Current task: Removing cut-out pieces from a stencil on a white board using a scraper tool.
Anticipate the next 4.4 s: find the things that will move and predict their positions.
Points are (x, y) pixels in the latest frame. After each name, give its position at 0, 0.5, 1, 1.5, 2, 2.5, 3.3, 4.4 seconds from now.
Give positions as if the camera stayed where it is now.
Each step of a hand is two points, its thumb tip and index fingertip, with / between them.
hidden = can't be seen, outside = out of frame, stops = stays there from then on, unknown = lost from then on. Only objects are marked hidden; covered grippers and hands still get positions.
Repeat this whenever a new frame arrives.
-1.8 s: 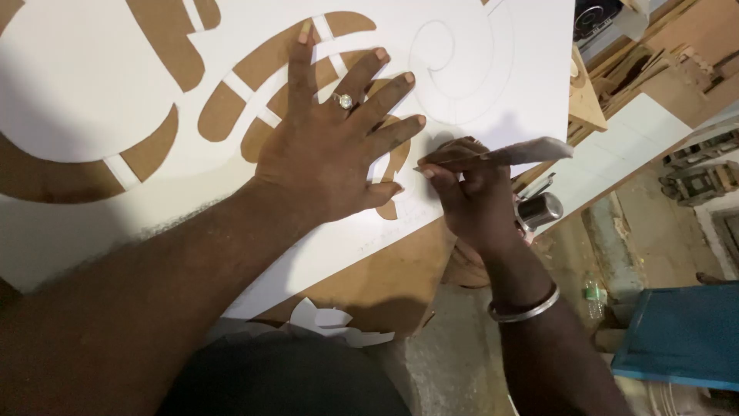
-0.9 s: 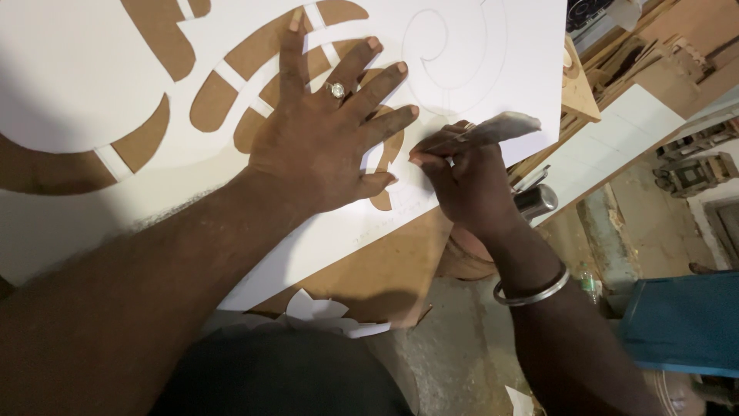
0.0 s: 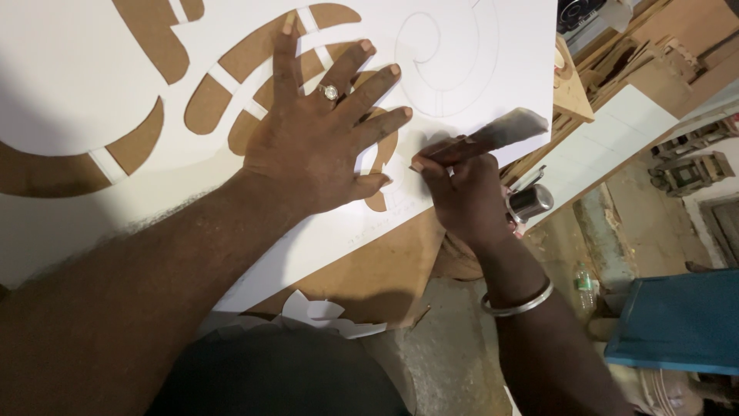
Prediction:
flat metal scraper blade: (482, 139) (483, 148) (485, 158) (487, 169) (487, 180) (484, 190) (477, 204) (468, 209)
right hand: (419, 162)/(420, 163) (420, 165)/(420, 167) (421, 170)/(420, 171) (423, 174)/(421, 181) (421, 180)/(423, 196) (422, 183)/(421, 193) (420, 192)/(409, 210) (411, 200)/(403, 211)

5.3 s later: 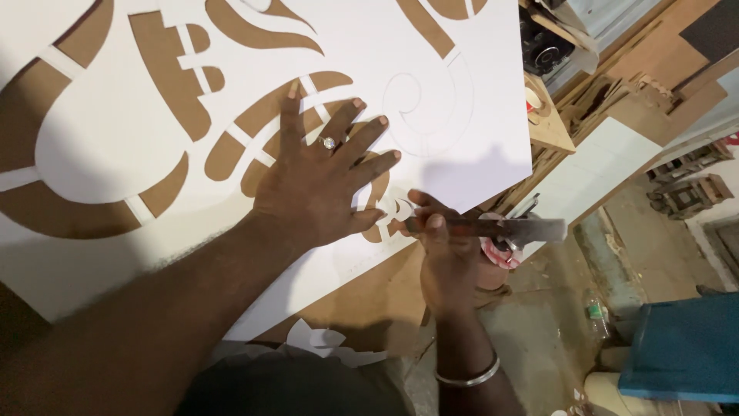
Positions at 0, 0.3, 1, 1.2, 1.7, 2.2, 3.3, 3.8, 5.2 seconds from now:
flat metal scraper blade: (485, 229) (488, 208) (470, 221) (479, 259) (479, 256) (468, 188) (462, 184) (429, 165) (452, 162)
small white cut-out piece: (403, 209) (407, 199) (394, 209) (388, 250) (332, 341) hidden hidden hidden hidden
left hand: (377, 215)/(393, 152) (379, 216)/(394, 152) (377, 220)/(396, 152) (378, 216)/(395, 152) (380, 207)/(394, 153) stops
right hand: (437, 213)/(423, 207) (454, 200)/(428, 196) (409, 216)/(401, 212) (424, 257)/(412, 248) (417, 255)/(408, 246) (411, 193)/(411, 192) (406, 193)/(406, 193) (394, 192)/(400, 192) (403, 184)/(405, 190)

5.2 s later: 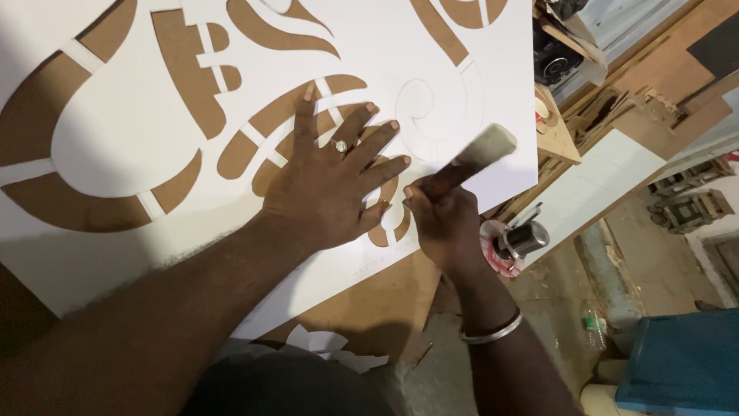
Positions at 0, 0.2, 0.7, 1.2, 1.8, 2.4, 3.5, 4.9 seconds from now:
flat metal scraper blade: (460, 169) (469, 169) (473, 175) (472, 178) (527, 197) (578, 199) (536, 219) hidden
large white stencil sheet: (257, 98) (257, 98) (257, 98) (257, 98) (274, 81) (271, 24) (305, 11) outside
left hand: (387, 206)/(402, 156) (387, 204)/(404, 154) (387, 205)/(403, 155) (386, 203)/(403, 153) (385, 194)/(393, 136) (376, 197)/(391, 139) (355, 208)/(374, 153) (354, 160)/(377, 105)
right hand: (410, 189)/(412, 195) (418, 190)/(419, 198) (415, 188)/(417, 195) (414, 190)/(414, 196) (475, 183)/(468, 181) (546, 190)/(526, 201) (502, 222)/(485, 224) unknown

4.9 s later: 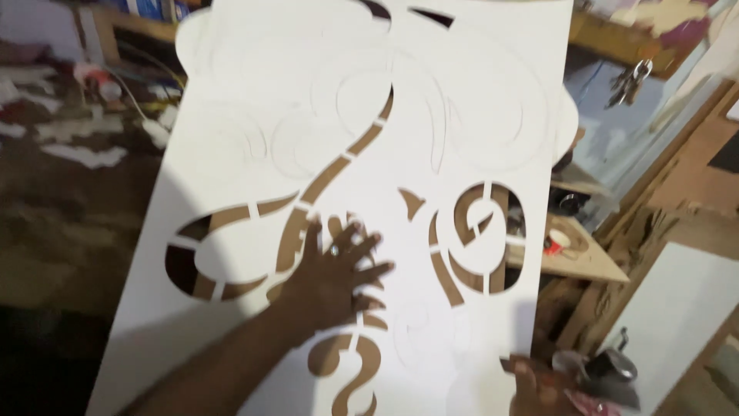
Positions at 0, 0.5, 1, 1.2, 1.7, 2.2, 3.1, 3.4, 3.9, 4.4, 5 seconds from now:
flat metal scraper blade: hidden (581, 360) (580, 379) (514, 369) (491, 358) (499, 370) (496, 361) (494, 353) (489, 351) (480, 355) (506, 367)
large white stencil sheet: (335, 214) (328, 232) (328, 240) (326, 244) (319, 257) stops
left hand: (377, 310)/(389, 267) (380, 305)/(393, 254) (388, 312)/(394, 251) (391, 312)/(395, 252) (394, 320)/(397, 251) (393, 319)/(396, 252) (391, 337)/(402, 259) stops

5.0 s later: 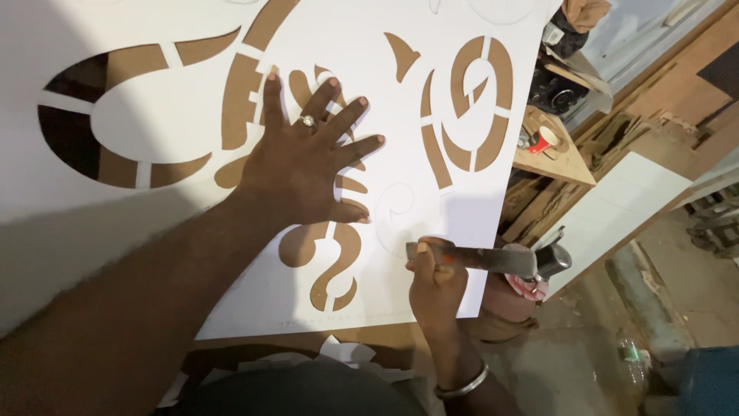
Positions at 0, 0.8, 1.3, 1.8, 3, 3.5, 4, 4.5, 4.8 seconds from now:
flat metal scraper blade: (472, 258) (468, 247) (458, 247) (482, 251) (465, 201) (456, 195) (453, 203) (448, 207) (444, 210)
right hand: (424, 247)/(417, 246) (423, 244)/(415, 253) (417, 254)/(407, 257) (426, 253)/(421, 252) (413, 205)/(408, 206) (407, 206)/(403, 214) (405, 219)/(403, 219) (407, 225)/(405, 228) (407, 230)/(408, 234)

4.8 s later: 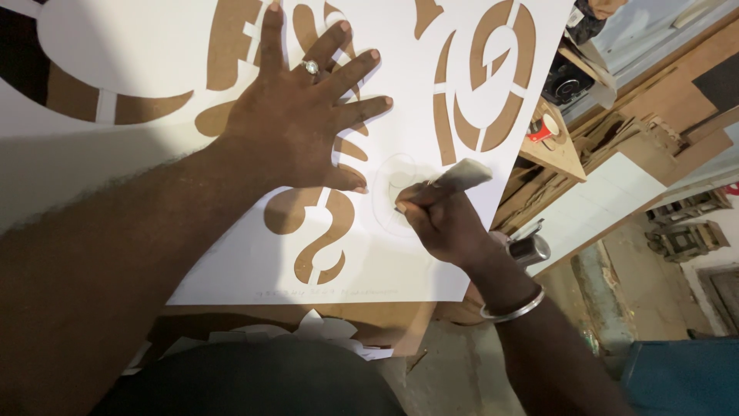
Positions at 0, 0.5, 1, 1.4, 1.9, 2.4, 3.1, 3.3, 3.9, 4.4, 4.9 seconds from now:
flat metal scraper blade: (445, 187) (470, 184) (464, 175) (465, 173) (462, 172) (460, 171) (451, 172) (446, 174) (438, 182) (428, 189) (422, 197)
left hand: (358, 189)/(382, 99) (358, 189)/(382, 100) (359, 188)/(382, 102) (365, 162)/(381, 101) (364, 165)/(380, 101) (365, 164)/(379, 101) (362, 164)/(378, 102) stops
right hand: (403, 206)/(404, 210) (411, 176)/(403, 179) (415, 166)/(406, 164) (414, 163)/(402, 166) (410, 166)/(396, 173) (405, 168)/(391, 177) (394, 175)/(385, 184) (392, 180)/(385, 185) (385, 191)/(380, 199) (380, 208)/(378, 212) (385, 220)/(382, 220)

